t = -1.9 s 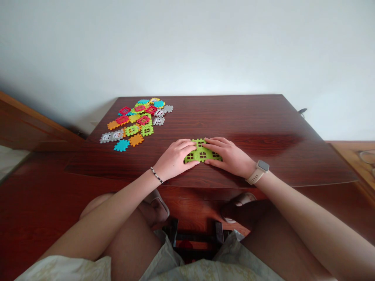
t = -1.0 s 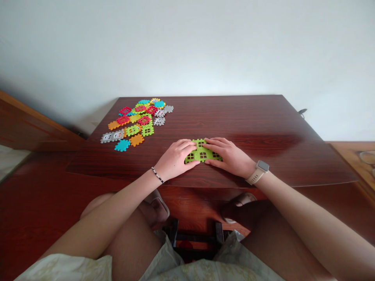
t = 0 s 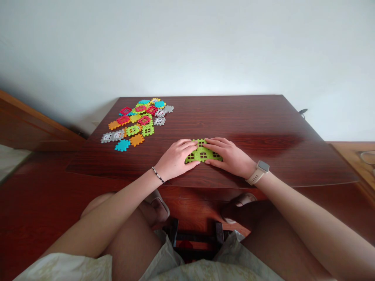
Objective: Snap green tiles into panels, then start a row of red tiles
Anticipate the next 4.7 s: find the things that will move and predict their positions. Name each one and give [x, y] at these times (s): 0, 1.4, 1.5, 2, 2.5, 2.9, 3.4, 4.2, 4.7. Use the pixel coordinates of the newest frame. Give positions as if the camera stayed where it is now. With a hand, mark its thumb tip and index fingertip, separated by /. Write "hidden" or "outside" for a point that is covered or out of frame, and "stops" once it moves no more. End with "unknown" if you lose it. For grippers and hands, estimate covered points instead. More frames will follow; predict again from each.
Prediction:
left hand: [199, 161]/[202, 149] [199, 161]/[200, 149] [199, 161]/[200, 149] [199, 160]/[200, 149] [199, 161]/[200, 152] [199, 161]/[200, 154] [200, 160]/[200, 158] [199, 161]/[199, 165] [201, 162]/[200, 166]

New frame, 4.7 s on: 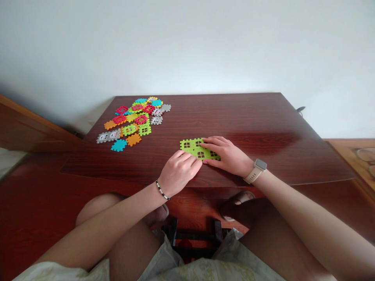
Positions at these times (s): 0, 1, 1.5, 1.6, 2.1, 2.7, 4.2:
green window tile: [145, 130] [145, 130] [145, 130] [145, 129] [145, 130] [148, 130] [169, 132]
left hand: [197, 162]/[197, 166] [178, 141]/[178, 140] [149, 132]/[142, 121] [149, 133]/[141, 122] [149, 134]/[143, 124] [151, 135]/[146, 123] [170, 138]/[169, 120]

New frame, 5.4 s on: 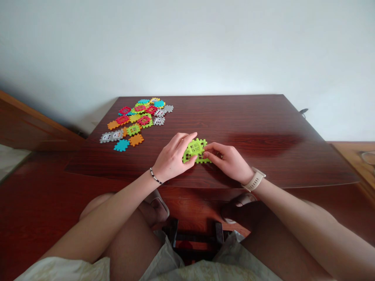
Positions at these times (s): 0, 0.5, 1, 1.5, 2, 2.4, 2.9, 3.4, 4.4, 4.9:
green window tile: [196, 147] [199, 148] [207, 146] [213, 142] [212, 144] [212, 145] [211, 145] stops
left hand: [194, 154]/[199, 135] [196, 157]/[201, 138] [196, 157]/[206, 141] [200, 162]/[206, 156] [201, 163]/[205, 158] stops
right hand: [205, 154]/[203, 154] [205, 152]/[205, 155] [213, 141]/[213, 147] [218, 137]/[219, 143] [217, 138]/[218, 144] [217, 139]/[217, 144] [216, 140]/[216, 145] [215, 141]/[215, 146] [214, 143]/[212, 141] [214, 147]/[209, 139]

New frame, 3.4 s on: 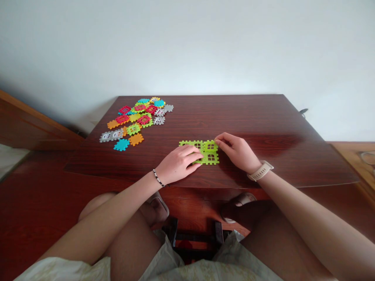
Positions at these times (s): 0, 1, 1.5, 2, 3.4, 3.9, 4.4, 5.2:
left hand: [201, 163]/[204, 160] [200, 163]/[204, 158] [200, 163]/[204, 159] [199, 163]/[203, 153] [198, 165]/[201, 139] [198, 166]/[201, 141] [198, 166]/[201, 141] [199, 166]/[200, 147]
right hand: [215, 141]/[216, 146] [214, 143]/[212, 141] [214, 147]/[210, 139] [209, 159]/[206, 133] [208, 163]/[205, 132] [207, 163]/[205, 134] [207, 164]/[204, 140] [207, 164]/[205, 149]

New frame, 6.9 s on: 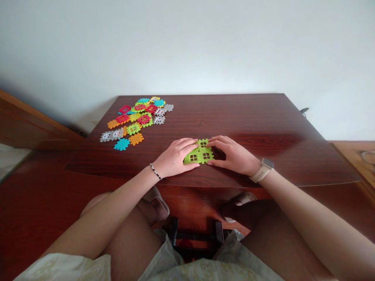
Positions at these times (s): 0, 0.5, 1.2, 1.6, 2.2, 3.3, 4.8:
left hand: [198, 164]/[202, 147] [198, 164]/[202, 147] [199, 163]/[202, 149] [199, 164]/[202, 151] [198, 164]/[202, 151] [194, 159]/[195, 137] [186, 141]/[182, 140]
right hand: [208, 163]/[204, 149] [207, 163]/[205, 149] [207, 163]/[205, 149] [207, 163]/[204, 146] [207, 161]/[204, 144] [207, 161]/[203, 139] [210, 153]/[212, 127]

